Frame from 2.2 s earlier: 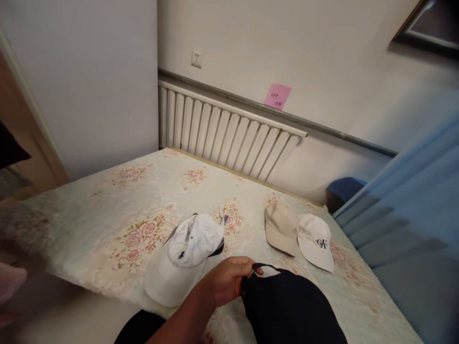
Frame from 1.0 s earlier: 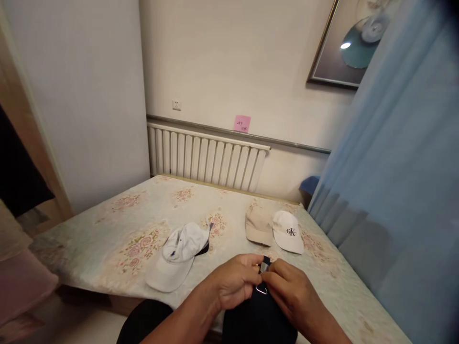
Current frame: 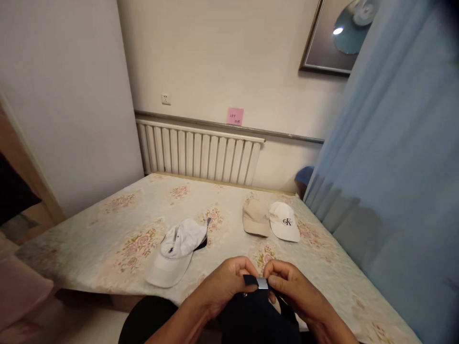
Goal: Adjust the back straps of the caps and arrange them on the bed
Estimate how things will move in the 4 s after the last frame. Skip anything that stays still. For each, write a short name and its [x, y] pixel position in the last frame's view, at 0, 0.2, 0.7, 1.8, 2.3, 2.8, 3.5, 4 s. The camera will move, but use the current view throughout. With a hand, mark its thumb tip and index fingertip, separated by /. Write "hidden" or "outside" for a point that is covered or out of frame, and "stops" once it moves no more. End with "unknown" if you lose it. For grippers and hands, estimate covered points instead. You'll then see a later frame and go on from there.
dark navy baseball cap: [257, 319] [251, 322] [247, 326] [244, 325] [246, 329] [248, 331] [249, 324] [248, 303]
left hand: [258, 289]/[257, 280] [256, 291]/[253, 285] [255, 287]/[253, 298] [248, 276]/[251, 295] [252, 280]/[251, 297] [246, 287]/[244, 294] [230, 277]/[230, 282] [226, 264]/[228, 266]
right hand: [266, 279]/[266, 285] [263, 288]/[264, 289] [258, 289]/[260, 293] [257, 286]/[263, 295] [252, 287]/[267, 294] [263, 291]/[266, 302] [274, 281]/[275, 294] [278, 284]/[275, 289]

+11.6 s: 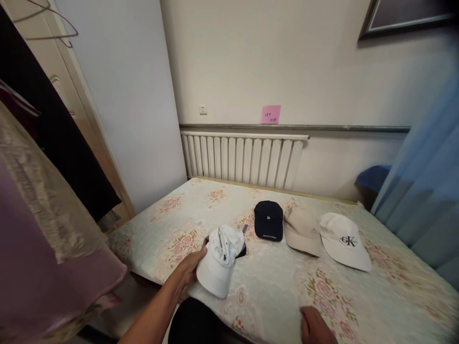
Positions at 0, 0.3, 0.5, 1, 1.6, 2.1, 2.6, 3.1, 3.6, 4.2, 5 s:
white cap with small dark pony logo: [221, 258] [223, 260] [224, 261] [229, 261] [247, 276] [265, 304] [268, 306] [279, 321] [286, 323] [292, 295] outside
left hand: [209, 250]/[212, 255] [215, 254]/[217, 251] [216, 254]/[220, 249] [228, 248]/[233, 244] [243, 272]/[253, 255] [241, 270]/[264, 281] [242, 272]/[261, 274] [243, 282]/[254, 277] [248, 271]/[256, 271] [273, 253]/[272, 255] [282, 295]/[280, 297]

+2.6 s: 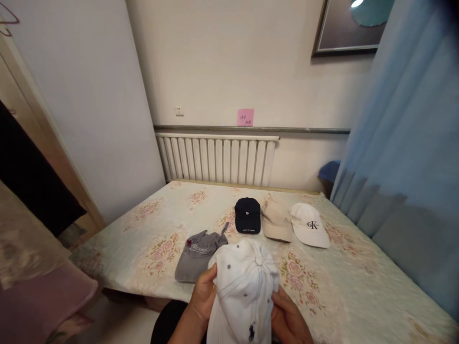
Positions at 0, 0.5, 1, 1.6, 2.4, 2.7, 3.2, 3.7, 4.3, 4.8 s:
white cap with small dark pony logo: [244, 290] [253, 300] [257, 298] [263, 274] [263, 317] [263, 321] [264, 326] [265, 332] [261, 331] [259, 325]
left hand: [220, 264]/[238, 263] [221, 272]/[231, 266] [224, 261]/[232, 260] [246, 241]/[246, 243] [255, 277]/[254, 280] [252, 289]/[253, 288] [256, 293]/[256, 285] [262, 308]/[262, 295] [262, 294]/[261, 291] [252, 280]/[256, 283]
right hand: [274, 290]/[264, 271] [288, 289]/[279, 276] [293, 281]/[280, 269] [289, 257]/[282, 248] [283, 305]/[281, 303] [279, 300]/[277, 299] [270, 292]/[269, 291] [264, 291]/[265, 299] [262, 293]/[263, 297] [264, 289]/[267, 296]

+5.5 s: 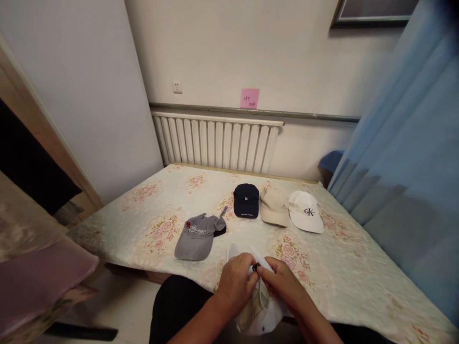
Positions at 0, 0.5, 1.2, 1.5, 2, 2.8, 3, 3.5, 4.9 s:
white cap with small dark pony logo: [258, 304] [259, 302] [257, 280] [257, 255] [257, 290] [254, 293] [254, 293] [253, 294] [250, 298]
left hand: [254, 272]/[255, 269] [252, 268]/[254, 272] [242, 245]/[240, 242] [242, 224]/[239, 220] [249, 257]/[247, 251] [241, 259]/[241, 255] [241, 260]/[241, 255] [242, 261]/[242, 256] [246, 262]/[245, 259]
right hand: [258, 267]/[260, 275] [255, 268]/[256, 271] [276, 228]/[268, 233] [290, 206]/[282, 208] [271, 248]/[267, 250] [261, 257]/[261, 272] [260, 257]/[261, 272] [260, 257]/[260, 272] [252, 261]/[254, 274]

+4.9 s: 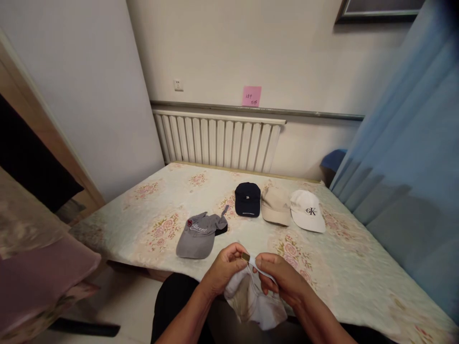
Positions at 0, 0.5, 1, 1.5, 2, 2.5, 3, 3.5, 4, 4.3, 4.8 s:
left hand: [248, 261]/[247, 258] [249, 263]/[247, 259] [249, 263]/[248, 259] [250, 263]/[249, 259] [249, 264]/[248, 261] [250, 263]/[249, 261] [247, 262]/[246, 261] [249, 263]/[249, 262] [250, 263]/[250, 262] [247, 270]/[250, 267] [244, 278]/[247, 265]
right hand: [255, 260]/[257, 273] [252, 260]/[255, 273] [252, 259]/[256, 273] [253, 261]/[256, 274] [251, 259]/[254, 274] [251, 268]/[254, 274] [253, 269]/[256, 278] [251, 263]/[255, 275] [254, 266]/[257, 278] [256, 269]/[259, 281] [256, 271]/[258, 283]

